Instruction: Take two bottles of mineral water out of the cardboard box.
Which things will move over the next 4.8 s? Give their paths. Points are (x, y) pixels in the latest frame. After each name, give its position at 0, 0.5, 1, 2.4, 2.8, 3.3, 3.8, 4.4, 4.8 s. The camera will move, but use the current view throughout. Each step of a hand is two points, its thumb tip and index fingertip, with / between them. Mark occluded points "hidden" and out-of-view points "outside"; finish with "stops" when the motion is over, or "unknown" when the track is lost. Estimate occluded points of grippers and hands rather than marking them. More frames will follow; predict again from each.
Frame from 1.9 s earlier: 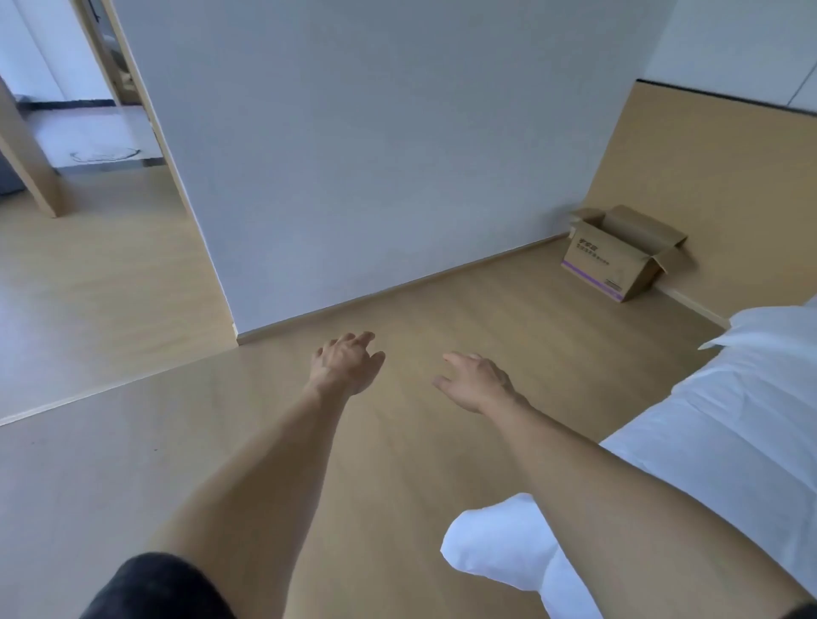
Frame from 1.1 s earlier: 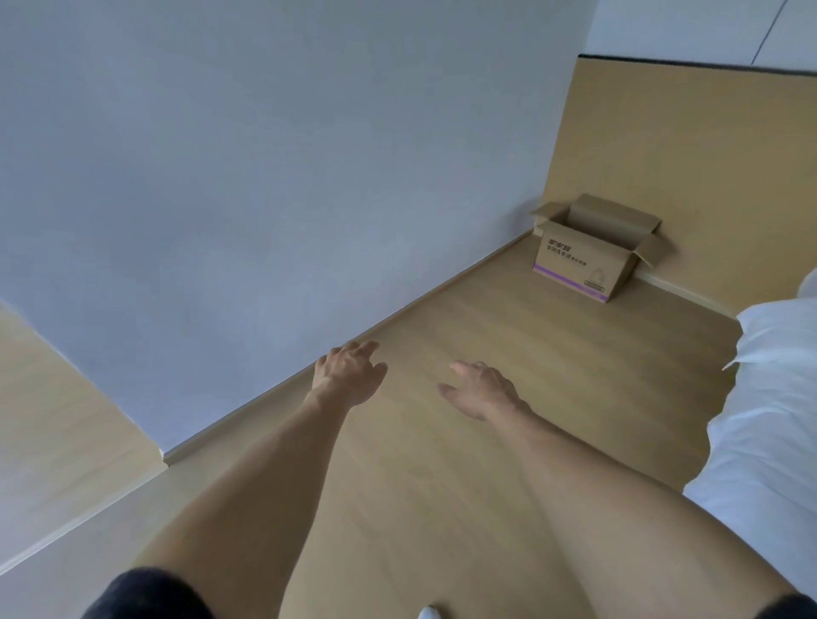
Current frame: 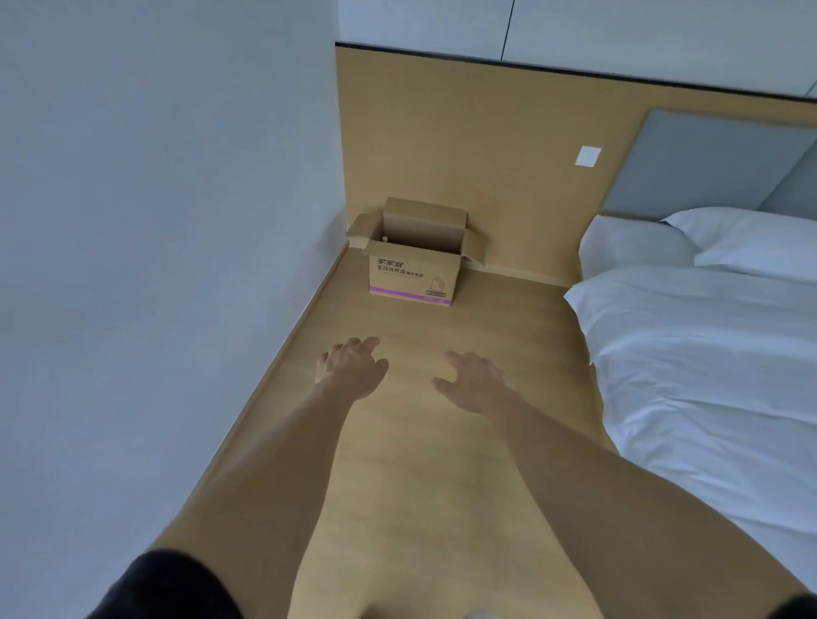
left hand: (383, 358)/(377, 338) (379, 280)/(377, 269) (385, 201)/(382, 197) (410, 162)/(410, 162) (418, 173)/(417, 175) (415, 209)/(414, 211) (407, 242)/(406, 242) (402, 263)/(404, 261) (400, 269)/(403, 266)
right hand: (433, 379)/(445, 359) (412, 292)/(425, 280) (416, 217)/(423, 212) (431, 171)/(438, 174) (433, 181)/(439, 185) (438, 217)/(443, 220) (434, 248)/(438, 250) (412, 262)/(414, 262) (412, 270)/(410, 268)

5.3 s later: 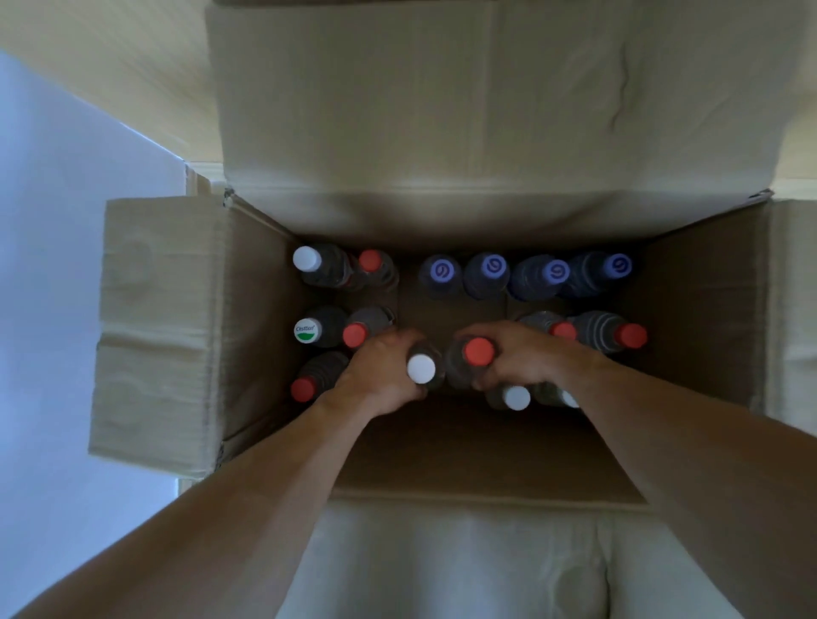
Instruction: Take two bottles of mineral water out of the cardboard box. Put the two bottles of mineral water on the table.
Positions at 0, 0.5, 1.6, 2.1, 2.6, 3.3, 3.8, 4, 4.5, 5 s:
white-capped water bottle with red and white label: (425, 365) (439, 288) hidden hidden hidden hidden hidden hidden hidden hidden
red-capped Nongfu Spring water bottle: (470, 359) (525, 321) hidden hidden hidden hidden hidden hidden hidden hidden
left hand: (424, 390)/(427, 343) (453, 280)/(458, 240) unknown
right hand: (471, 388)/(449, 337) (540, 299)/(504, 273) unknown

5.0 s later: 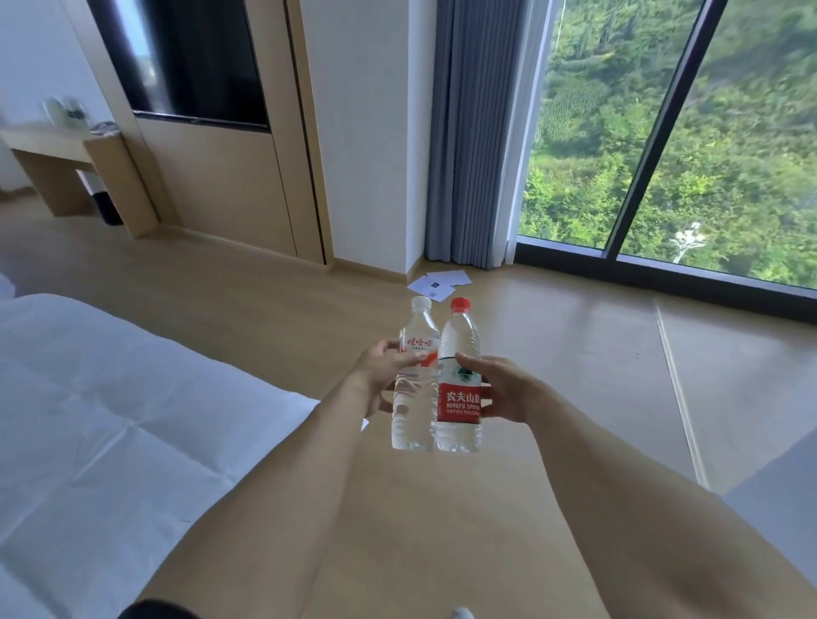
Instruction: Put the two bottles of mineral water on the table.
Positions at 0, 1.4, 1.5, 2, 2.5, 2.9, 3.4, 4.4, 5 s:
white-capped water bottle with red and white label: (416, 376) (345, 217) (339, 215) (310, 189) (280, 184) (238, 176) (192, 169) (117, 156) (73, 149)
red-capped Nongfu Spring water bottle: (458, 378) (367, 215) (360, 213) (326, 188) (295, 182) (253, 175) (209, 170) (133, 156) (89, 148)
left hand: (429, 355)/(413, 351) (348, 201)/(340, 207) (342, 200)/(333, 206) (309, 175)/(303, 181) (280, 173)/(274, 179) (235, 165)/(232, 172) (190, 159)/(186, 164) (115, 147)/(108, 149) (70, 141)/(66, 143)
right hand: (451, 360)/(449, 372) (358, 202)/(364, 217) (352, 202)/(357, 216) (320, 178)/(323, 192) (289, 174)/(290, 183) (245, 167)/(248, 177) (201, 162)/(204, 171) (125, 149)/(129, 156) (81, 141)/(86, 148)

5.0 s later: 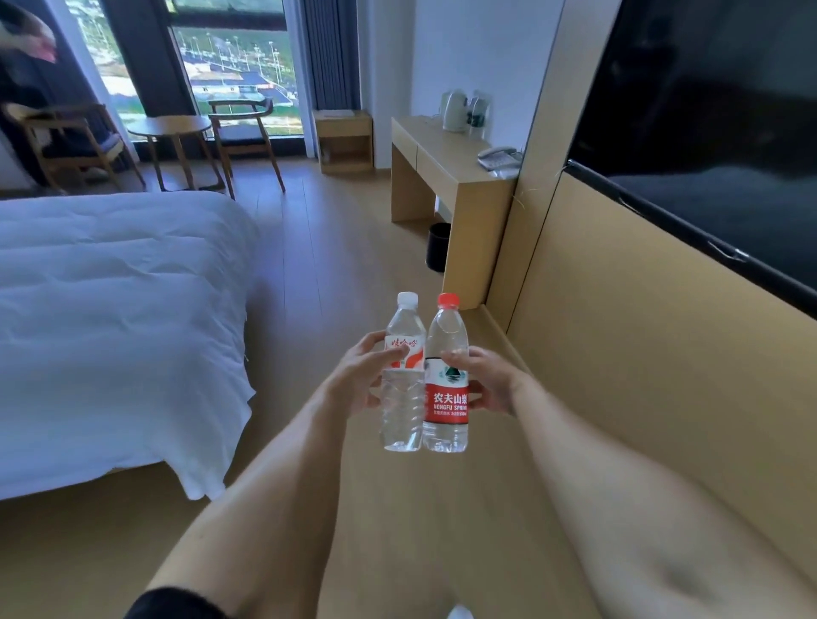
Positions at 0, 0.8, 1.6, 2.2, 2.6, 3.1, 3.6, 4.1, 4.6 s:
white-capped water bottle with red and white label: (403, 374) (348, 239) (342, 163) (350, 135) (363, 121) (391, 109) (423, 103) (453, 107) (466, 114)
red-capped Nongfu Spring water bottle: (447, 375) (375, 237) (362, 166) (367, 138) (378, 125) (404, 116) (433, 108) (462, 114) (473, 118)
left hand: (411, 353)/(402, 338) (353, 219)/(341, 221) (344, 148)/(342, 152) (353, 122)/(351, 125) (366, 109)/(364, 112) (392, 100)/(395, 103) (423, 96)/(429, 99) (450, 108)/(457, 102) (462, 116)/(469, 111)
right hand: (438, 358)/(440, 362) (369, 224)/(370, 235) (358, 154)/(360, 164) (363, 128)/(366, 136) (375, 115)/(377, 124) (402, 109)/(407, 115) (429, 101)/(438, 108) (458, 113)/(467, 112) (469, 120)/(478, 116)

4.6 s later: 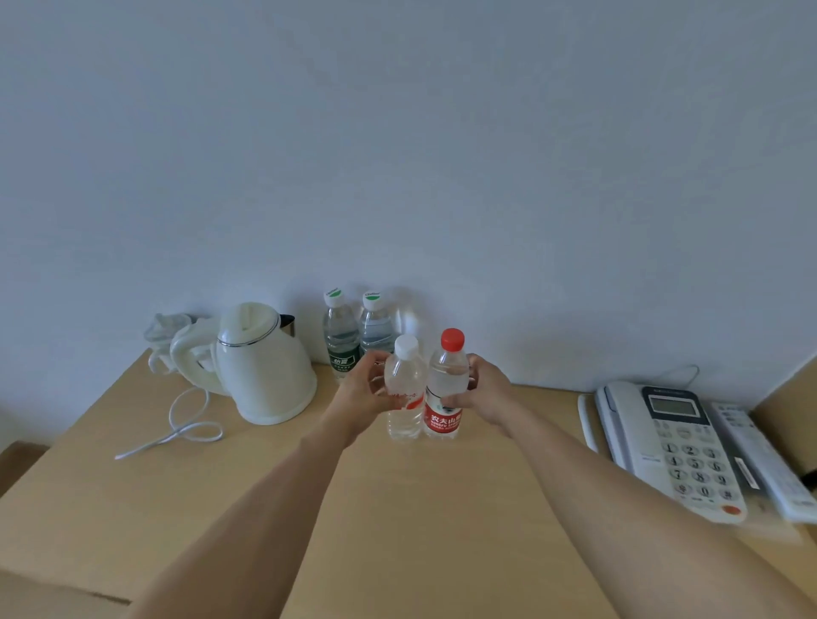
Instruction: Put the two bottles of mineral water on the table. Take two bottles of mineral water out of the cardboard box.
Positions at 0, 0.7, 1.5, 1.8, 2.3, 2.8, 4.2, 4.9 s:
white-capped water bottle with red and white label: (406, 389) (394, 379) (402, 354) (405, 343) (403, 343) (401, 342) (405, 350) hidden
red-capped Nongfu Spring water bottle: (446, 387) (438, 384) (433, 385) (432, 384) (435, 351) (435, 342) (444, 349) hidden
left hand: (406, 408)/(396, 369) (410, 366)/(403, 323) (415, 318)/(416, 294) (416, 307)/(417, 284) (417, 308)/(416, 283) (416, 309)/(414, 285) outside unknown
right hand: (441, 403)/(450, 370) (438, 405)/(446, 370) (439, 369)/(448, 346) (436, 369)/(450, 350) (448, 335)/(457, 320) (444, 328)/(456, 312) outside unknown

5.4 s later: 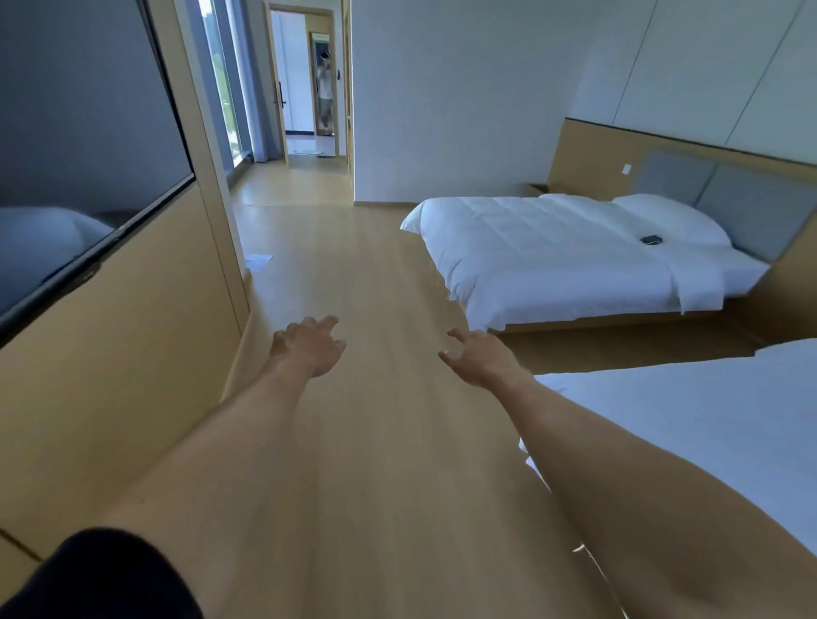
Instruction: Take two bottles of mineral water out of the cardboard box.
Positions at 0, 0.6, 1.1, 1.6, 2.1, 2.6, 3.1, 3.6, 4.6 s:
left hand: (341, 336)/(333, 316) (353, 272)/(349, 261) (365, 222)/(359, 216) (368, 199)/(364, 195) (365, 176)/(363, 172) (362, 157)/(359, 153) (361, 153)/(358, 150) (359, 143)/(359, 141) (376, 135)/(376, 134)
right hand: (442, 350)/(451, 331) (427, 281)/(435, 273) (418, 231)/(423, 228) (402, 206)/(407, 204) (390, 180)/(397, 179) (388, 164)/(393, 161) (384, 157)/(388, 156) (380, 146)/(384, 146) (390, 137)/(394, 137)

